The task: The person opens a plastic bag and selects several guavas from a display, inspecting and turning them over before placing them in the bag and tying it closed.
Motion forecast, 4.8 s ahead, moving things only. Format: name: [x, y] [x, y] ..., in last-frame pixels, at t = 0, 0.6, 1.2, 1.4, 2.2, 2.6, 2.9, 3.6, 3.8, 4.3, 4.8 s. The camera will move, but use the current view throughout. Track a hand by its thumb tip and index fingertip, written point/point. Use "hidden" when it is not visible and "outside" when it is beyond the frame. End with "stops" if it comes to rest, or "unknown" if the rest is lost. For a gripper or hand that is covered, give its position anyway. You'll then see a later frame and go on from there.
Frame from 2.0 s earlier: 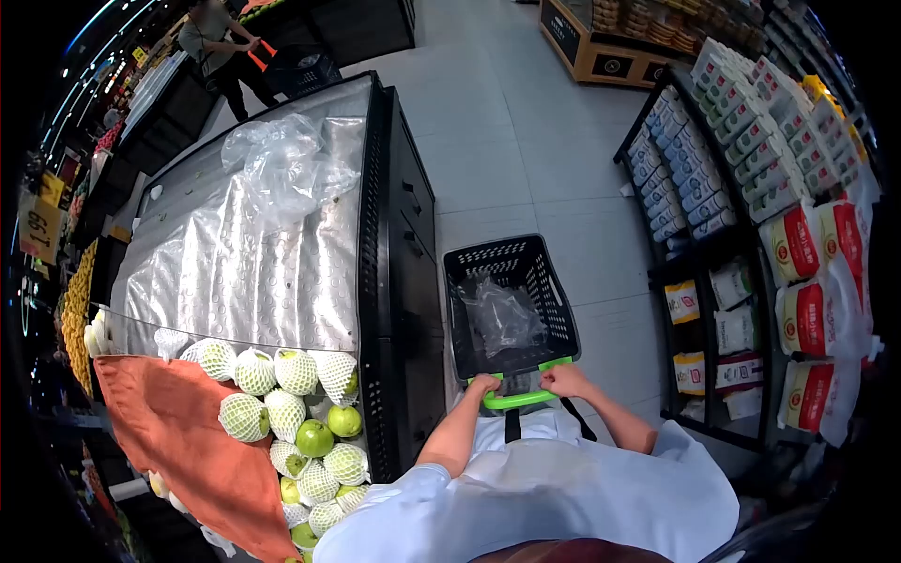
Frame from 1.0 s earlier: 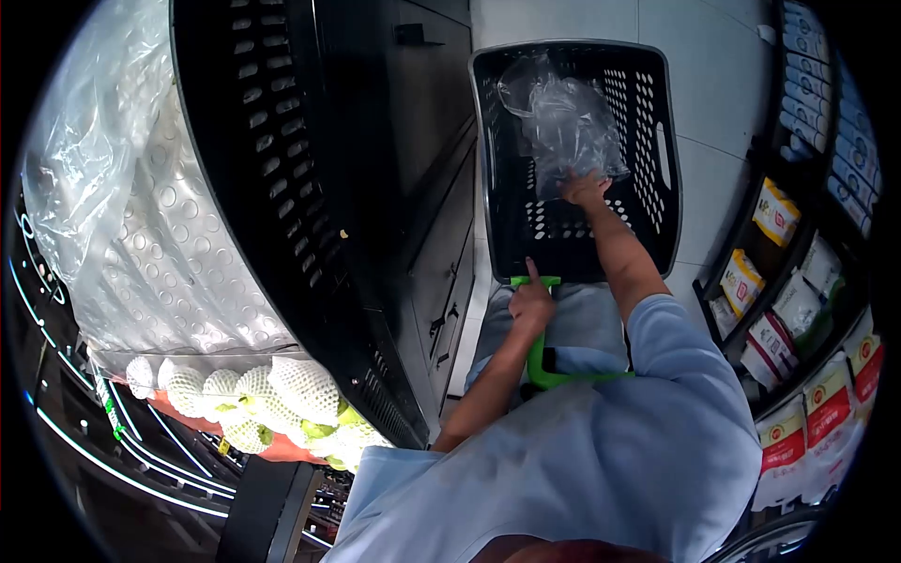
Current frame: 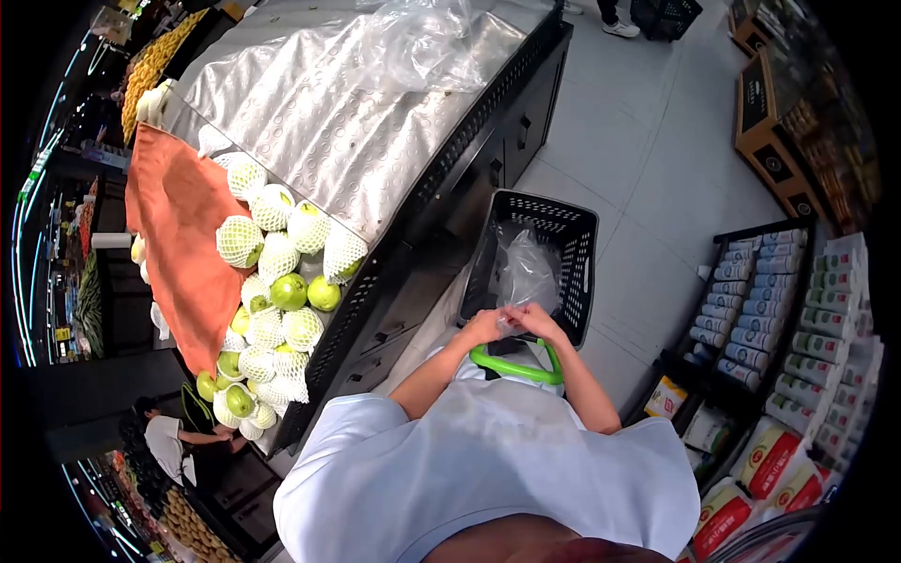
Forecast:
clear plastic bag: [525, 276] [418, 315] [323, 427] [316, 441] [221, 431] [224, 401] [223, 408] [214, 398] [224, 386] [232, 370] [263, 358]
left hand: [501, 330]/[508, 306] [392, 342]/[393, 324] [313, 453]/[312, 434] [310, 467]/[307, 452] [232, 427]/[201, 413] [226, 370]/[204, 347] [208, 372]/[195, 345] [181, 396]/[176, 389] [177, 382]/[173, 373] [205, 389]/[200, 379] [267, 376]/[266, 369]
right hand: [505, 306]/[505, 320] [506, 301]/[504, 304] outside outside [202, 362]/[192, 364] [224, 373]/[224, 368] [234, 375]/[227, 372] [253, 399]/[263, 396] [267, 394]/[275, 388] [272, 369]/[280, 364] [277, 365]/[280, 351]

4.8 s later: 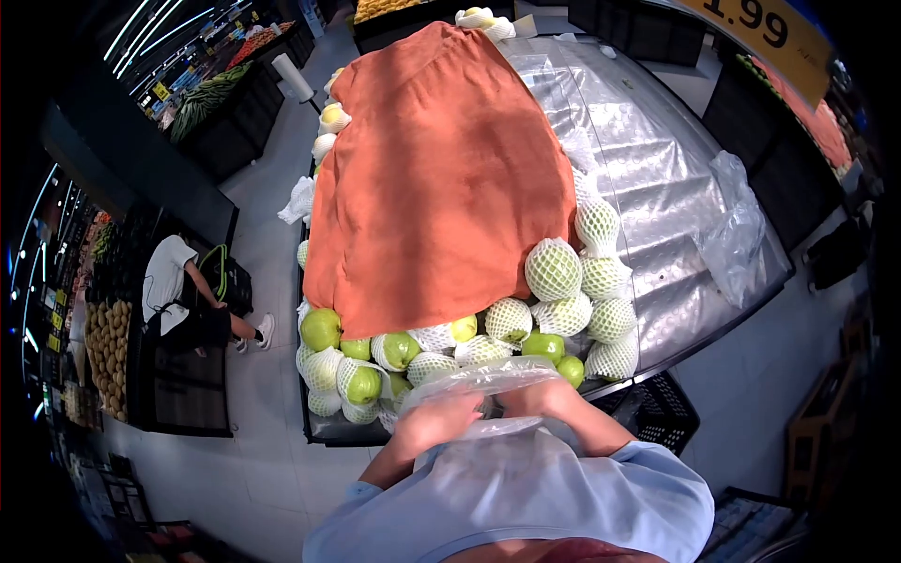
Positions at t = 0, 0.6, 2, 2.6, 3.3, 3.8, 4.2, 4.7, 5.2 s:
clear plastic bag: [486, 394] [498, 385] [496, 391] [527, 374] [516, 386] [493, 409] [512, 416] [514, 380] [503, 378]
large guava in white foam net: [553, 269] [553, 269] [544, 265] [553, 266] [575, 295] [505, 353] [508, 375] [519, 378] [517, 388]
left hand: [479, 414]/[476, 405] [473, 442]/[492, 436] [509, 386]/[500, 346] [552, 383]/[548, 324] [509, 352]/[509, 330] [454, 347]/[503, 343] [470, 349]/[511, 345] [505, 358]/[510, 343] [511, 379]/[504, 346]
right hand: [504, 414]/[505, 398] [487, 421]/[477, 408] [525, 285]/[538, 234] [543, 282]/[562, 232] [609, 273]/[556, 269] [494, 385]/[517, 316] [541, 386]/[534, 335] [528, 373]/[523, 340] [543, 349]/[519, 354]

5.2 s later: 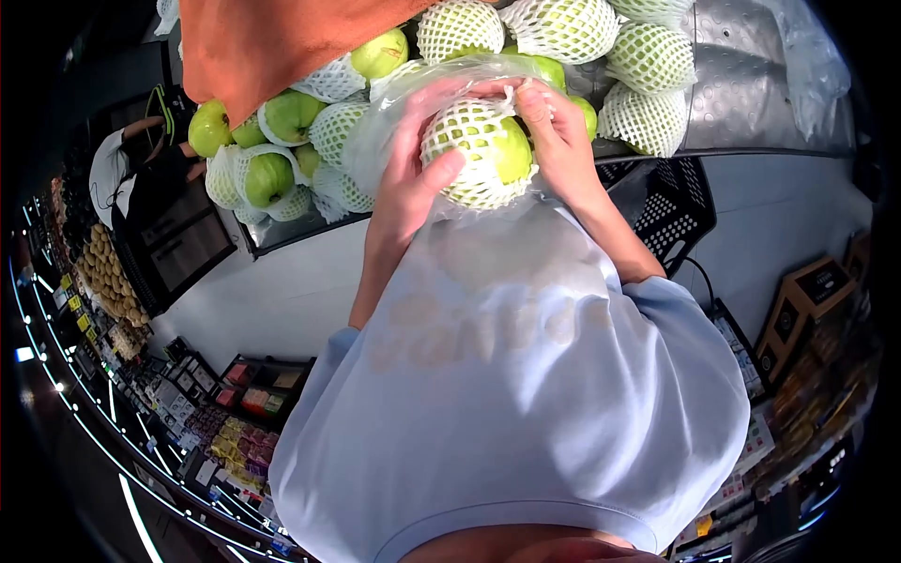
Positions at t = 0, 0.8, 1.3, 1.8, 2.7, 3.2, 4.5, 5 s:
clear plastic bag: [443, 141] [422, 155] [431, 158] [449, 159] [449, 162] [462, 166] [491, 143] [487, 139]
large guava in white foam net: [477, 153] [493, 155] [504, 155] [508, 163] [501, 170] [498, 175] outside outside
left hand: [453, 149]/[448, 80] [531, 220]/[451, 83] [536, 208]/[460, 82] [539, 197]/[505, 106] [450, 117]/[491, 116] [432, 117]/[490, 116] [434, 117]/[445, 86] [458, 128]/[461, 93]
right hand: [520, 89]/[475, 94] [566, 102]/[510, 96] [577, 121]/[508, 102] [551, 174]/[502, 120] [501, 113]/[496, 102] [520, 99]/[492, 91] outside outside

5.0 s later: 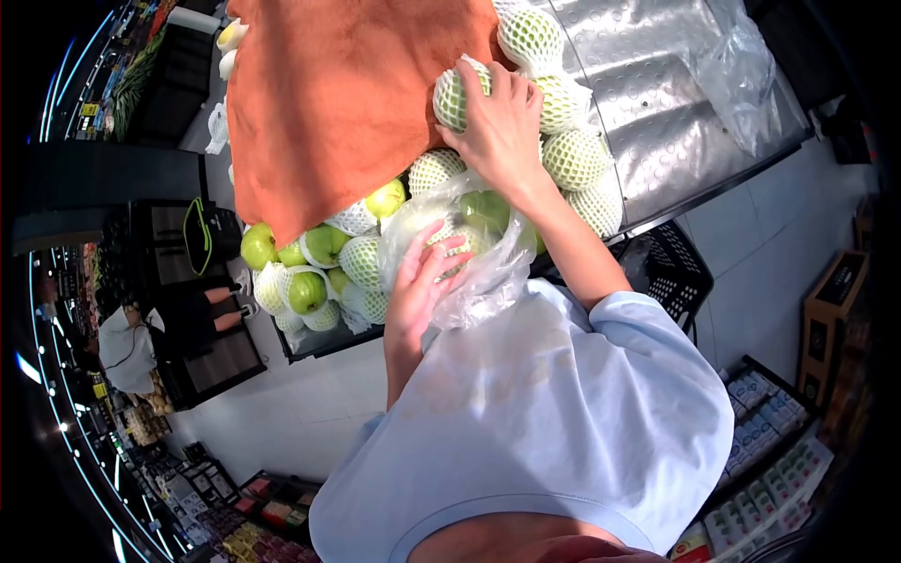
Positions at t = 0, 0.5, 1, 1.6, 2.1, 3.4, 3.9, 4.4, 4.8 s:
clear plastic bag: [462, 253] [462, 250] [455, 256] [442, 251] [459, 257] [453, 261] [451, 260] [422, 285] [429, 274]
guava in white foam net: [531, 38] [531, 38] hidden hidden hidden [512, 40] [557, 76] [450, 234] [427, 252]
left hand: [439, 247]/[441, 223] [439, 248]/[442, 225] [415, 255]/[406, 233] [385, 252]/[379, 229] [437, 275]/[433, 241] [436, 279]/[439, 250] [441, 279]/[441, 242] [455, 290]/[409, 198] [426, 266]/[411, 209]
right hand: [451, 129]/[462, 63] [547, 138]/[572, 102] [619, 185]/[646, 167] [558, 200]/[604, 149] [553, 180]/[580, 130] [508, 60]/[517, 15] [572, 86]/[583, 46] [484, 222]/[466, 180] [440, 285]/[442, 203]

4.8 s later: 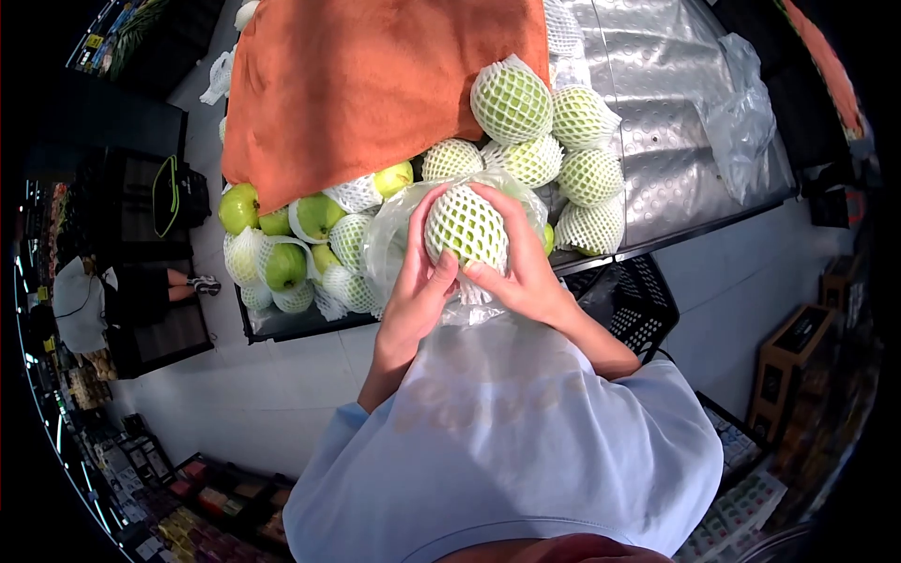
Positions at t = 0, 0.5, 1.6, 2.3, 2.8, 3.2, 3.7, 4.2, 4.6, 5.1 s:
clear plastic bag: [450, 260] [452, 249] [444, 251] [447, 249] [463, 249] [430, 275] [384, 264] [384, 254] [413, 256] [415, 262]
guava in white foam net: [466, 234] [452, 237] [453, 229] [462, 243] [466, 244] [444, 242] [438, 241] [404, 240] [400, 246] [436, 255]
left hand: [456, 250]/[437, 189] [412, 223]/[443, 209] [425, 199]/[451, 194] [433, 209]/[451, 202] [421, 211]/[441, 199] [385, 216]/[408, 209] [416, 269]/[393, 194] [425, 280]/[390, 197] [337, 238]/[408, 212] [389, 243]/[427, 226]
right hand: [462, 274]/[478, 188] [448, 294]/[438, 212] [442, 250]/[454, 209] [465, 212]/[462, 203] [465, 294]/[451, 196] [459, 311]/[470, 196] [426, 295]/[471, 190] [419, 292]/[430, 212] [445, 277]/[445, 207] [465, 256]/[456, 212]

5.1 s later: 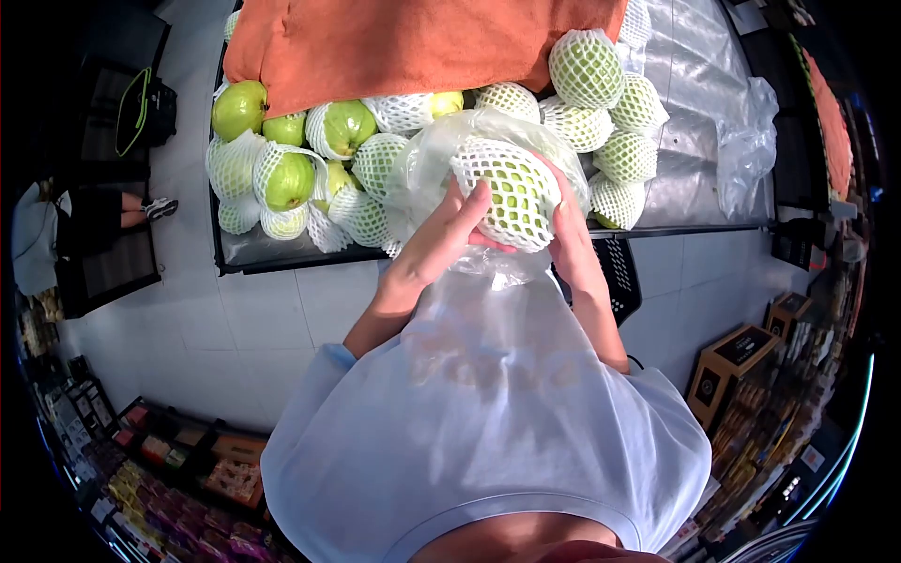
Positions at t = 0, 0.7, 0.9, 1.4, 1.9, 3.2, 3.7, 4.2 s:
clear plastic bag: [479, 197] [488, 194] [487, 195] [493, 189] [487, 193] [489, 190] stops
guava in white foam net: [508, 194] [513, 187] [524, 189] [524, 180] [516, 186] [515, 191] stops
pale guava in white foam net: [235, 166] [235, 166] [235, 166] [235, 166] [235, 166] [230, 164] [191, 198] [285, 152]
left hand: [467, 169]/[488, 162] [466, 255]/[457, 222] [467, 272]/[460, 255] [488, 279]/[489, 267] [425, 234]/[431, 213] [252, 177]/[196, 146] [196, 210]/[175, 207] [223, 211]/[295, 115]
right hand: [556, 201]/[531, 156] [503, 215]/[523, 151] [506, 212]/[529, 151] [503, 209]/[532, 143] [513, 182]/[524, 142] [514, 173]/[520, 144] [511, 169]/[517, 143] [521, 165]/[523, 141]

